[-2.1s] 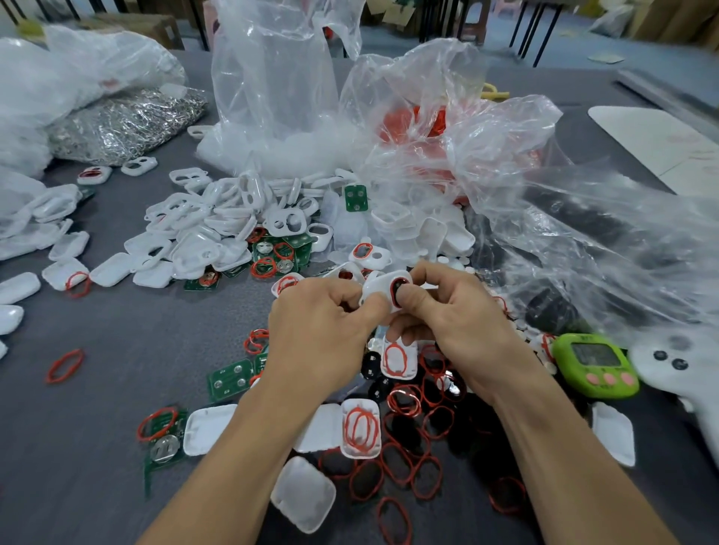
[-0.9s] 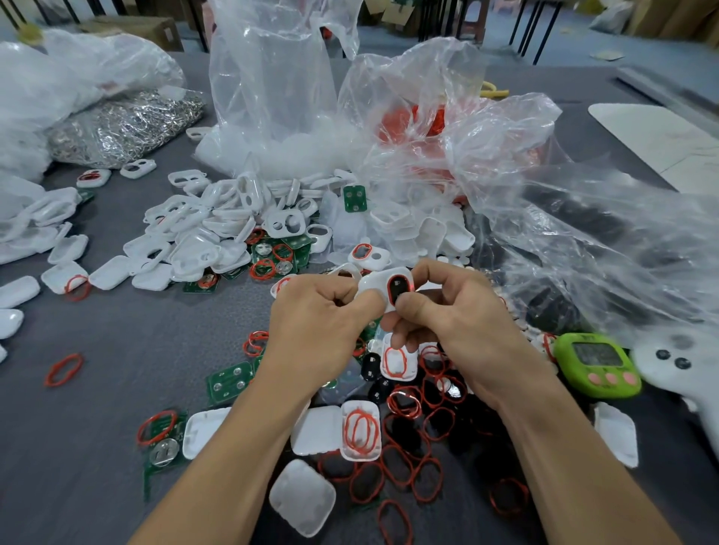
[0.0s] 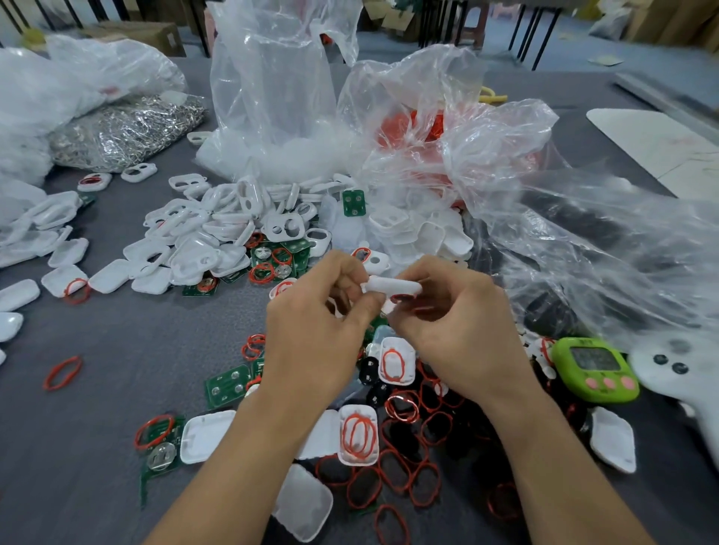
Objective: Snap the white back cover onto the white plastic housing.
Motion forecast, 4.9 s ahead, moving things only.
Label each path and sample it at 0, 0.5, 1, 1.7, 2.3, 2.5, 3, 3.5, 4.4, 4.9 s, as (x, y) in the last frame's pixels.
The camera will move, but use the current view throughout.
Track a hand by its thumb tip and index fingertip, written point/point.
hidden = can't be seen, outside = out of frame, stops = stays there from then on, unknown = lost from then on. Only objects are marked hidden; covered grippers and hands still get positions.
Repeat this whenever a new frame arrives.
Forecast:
left hand: (379, 295)/(368, 286) (387, 285)/(361, 280) (380, 293)/(370, 287) (372, 298)/(377, 292) (395, 305)/(386, 307) (392, 312)/(379, 321) (381, 287)/(380, 279) (380, 290)/(372, 290) (379, 298)/(370, 298) (364, 334)/(367, 335)
right hand: (391, 306)/(391, 296) (397, 287)/(393, 260) (393, 298)/(377, 275) (395, 299)/(378, 294) (393, 289)/(377, 288) (391, 300)/(375, 296) (397, 291)/(378, 284) (388, 293)/(389, 297) (387, 308)/(403, 302) (377, 318)/(382, 316)

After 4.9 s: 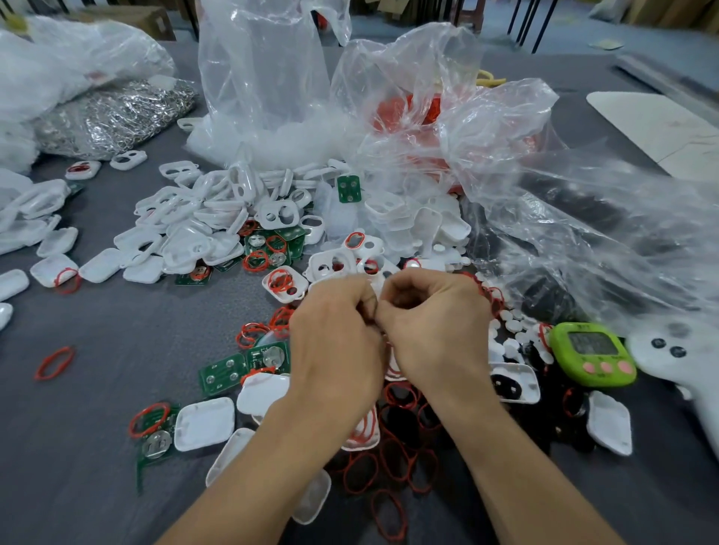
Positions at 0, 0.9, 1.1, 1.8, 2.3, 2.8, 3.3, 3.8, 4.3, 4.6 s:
white housing with red-rimmed black lens and back cover: (388, 281) (403, 283) (395, 275) (384, 278) (383, 277) (392, 270) (383, 278) (409, 282) (558, 423) (630, 423)
left hand: (360, 321)/(363, 321) (393, 284)/(394, 261) (383, 273)/(381, 275) (395, 279)/(354, 318) (376, 294)/(357, 317) (397, 281)/(404, 284) (376, 284)/(381, 277) (374, 271)/(382, 270) (371, 279)/(375, 272) (372, 292)/(384, 283)
right hand: (373, 305)/(378, 302) (379, 296)/(381, 280) (393, 301)/(402, 256) (389, 300)/(381, 256) (388, 292)/(382, 252) (398, 270)/(400, 256) (394, 283)/(383, 266) (413, 286)/(406, 262) (572, 452)/(543, 406) (648, 449)/(608, 364)

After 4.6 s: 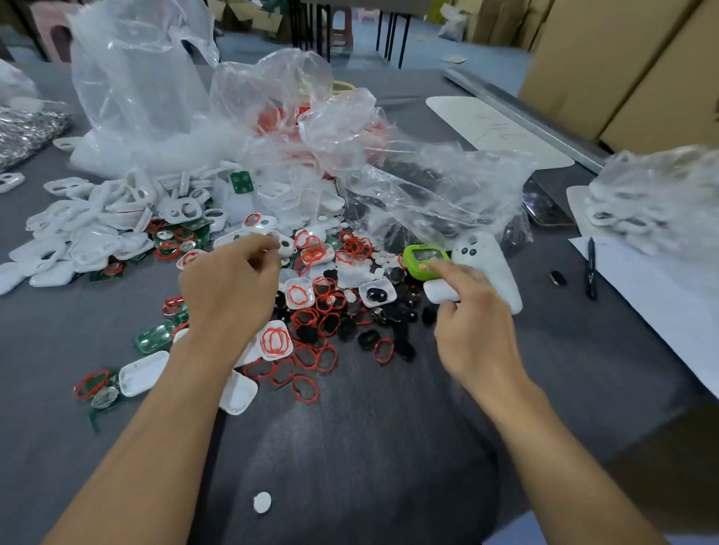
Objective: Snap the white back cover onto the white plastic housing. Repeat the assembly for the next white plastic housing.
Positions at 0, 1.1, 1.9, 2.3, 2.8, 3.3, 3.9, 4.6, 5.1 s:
white front housing shell with two holes: hidden (209, 228) (237, 231) (269, 246) (259, 243) (276, 248) (281, 248) (275, 252) (272, 242)
red oval ring: hidden hidden hidden hidden (330, 248) (303, 223) (280, 238) (274, 241) (274, 235)
white back cover holding red rings: (299, 293) (280, 265) (294, 257) (301, 254) stops
left hand: (268, 245)/(277, 239) (223, 239)/(230, 225) (235, 237)/(245, 218) (261, 228)/(267, 219) (257, 243)/(255, 222) (275, 248)/(269, 227) (282, 247)/(277, 227) (277, 252)/(274, 230) (276, 248)/(270, 224)
right hand: (453, 304)/(427, 262) (283, 274)/(263, 258) (253, 230)/(248, 222) (295, 229)/(289, 215) (323, 241)/(323, 233) (304, 227)/(305, 217) (289, 243)/(271, 214) (289, 244)/(258, 216) (278, 235)/(279, 233)

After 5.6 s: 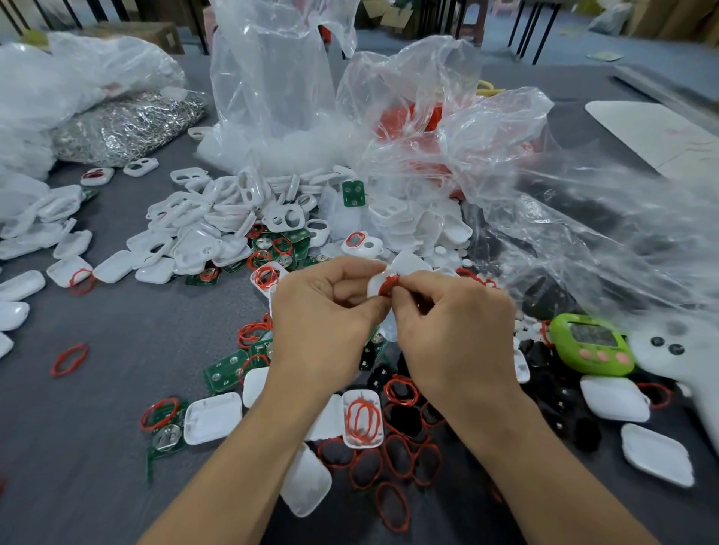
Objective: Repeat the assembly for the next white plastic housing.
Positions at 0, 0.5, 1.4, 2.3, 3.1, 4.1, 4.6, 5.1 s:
white front housing shell with two holes: (383, 289) (388, 289) (386, 300) (368, 278) (338, 269) (332, 249) (324, 262) (357, 275)
red oval ring: (389, 285) (391, 287) (391, 295) (374, 275) (340, 255) (327, 237) (325, 250) (355, 262)
left hand: (387, 302)/(391, 268) (396, 304)/(393, 268) (389, 315)/(388, 280) (378, 289)/(378, 251) (339, 262)/(357, 261) (316, 235)/(347, 231) (308, 238)/(356, 240) (347, 254)/(376, 258)
right hand: (391, 283)/(390, 295) (400, 284)/(394, 268) (402, 280)/(393, 273) (376, 288)/(370, 272) (462, 278)/(451, 282) (391, 311)/(391, 307) (496, 285)/(463, 249) (512, 341)/(510, 336)

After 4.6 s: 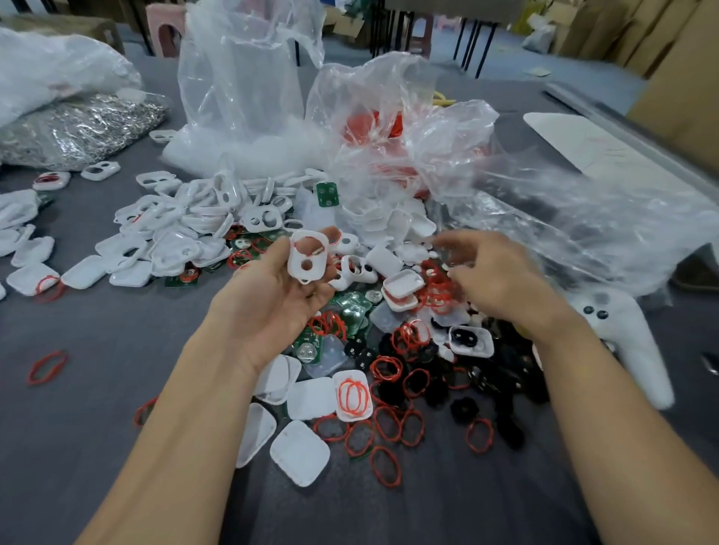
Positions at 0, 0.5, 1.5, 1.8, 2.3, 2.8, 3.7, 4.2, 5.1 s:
white front housing shell with two holes: (308, 256) (340, 266) (370, 280) (374, 280) (376, 277) (383, 270) (366, 278) (382, 281) (365, 265)
red oval ring: (309, 245) (338, 255) hidden hidden hidden hidden hidden hidden (374, 259)
left hand: (291, 235)/(337, 235) (332, 247)/(355, 250) (359, 255)/(388, 262) (362, 254)/(392, 263) (371, 254)/(401, 252) (381, 280)/(405, 258) (372, 276)/(386, 251) (387, 287)/(407, 254) (383, 274)/(370, 228)
right hand: (460, 272)/(430, 241) (476, 318)/(474, 314) (387, 248)/(380, 253) (388, 245)/(383, 245) (385, 245)/(386, 241) (388, 248)/(393, 229) (381, 264)/(367, 259) (383, 272)/(376, 261) (383, 277)/(377, 267)

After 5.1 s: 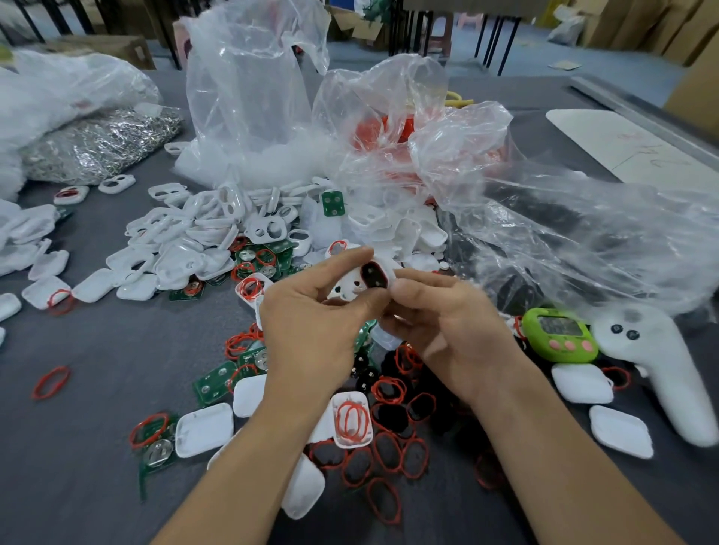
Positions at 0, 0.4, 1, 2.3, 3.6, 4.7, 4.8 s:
white front housing shell with two holes: (364, 281) (371, 282) (352, 285) (332, 283) (344, 292) (353, 294) (356, 288)
black oval lens: (374, 275) (381, 274) hidden (335, 273) (342, 281) (351, 283) (353, 278)
translucent silicone pad: hidden hidden hidden hidden (394, 299) (386, 283) (391, 291)
left hand: (385, 290)/(369, 242) (393, 294)/(377, 244) (365, 276)/(385, 267) (332, 274)/(356, 279) (350, 291)/(366, 278) (329, 254)/(373, 272) (323, 252)/(372, 266)
right hand: (383, 295)/(376, 283) (386, 281)/(379, 280) (366, 275)/(360, 299) (421, 253)/(406, 263) (378, 310)/(394, 308) (400, 274)/(393, 264) (403, 279)/(389, 257)

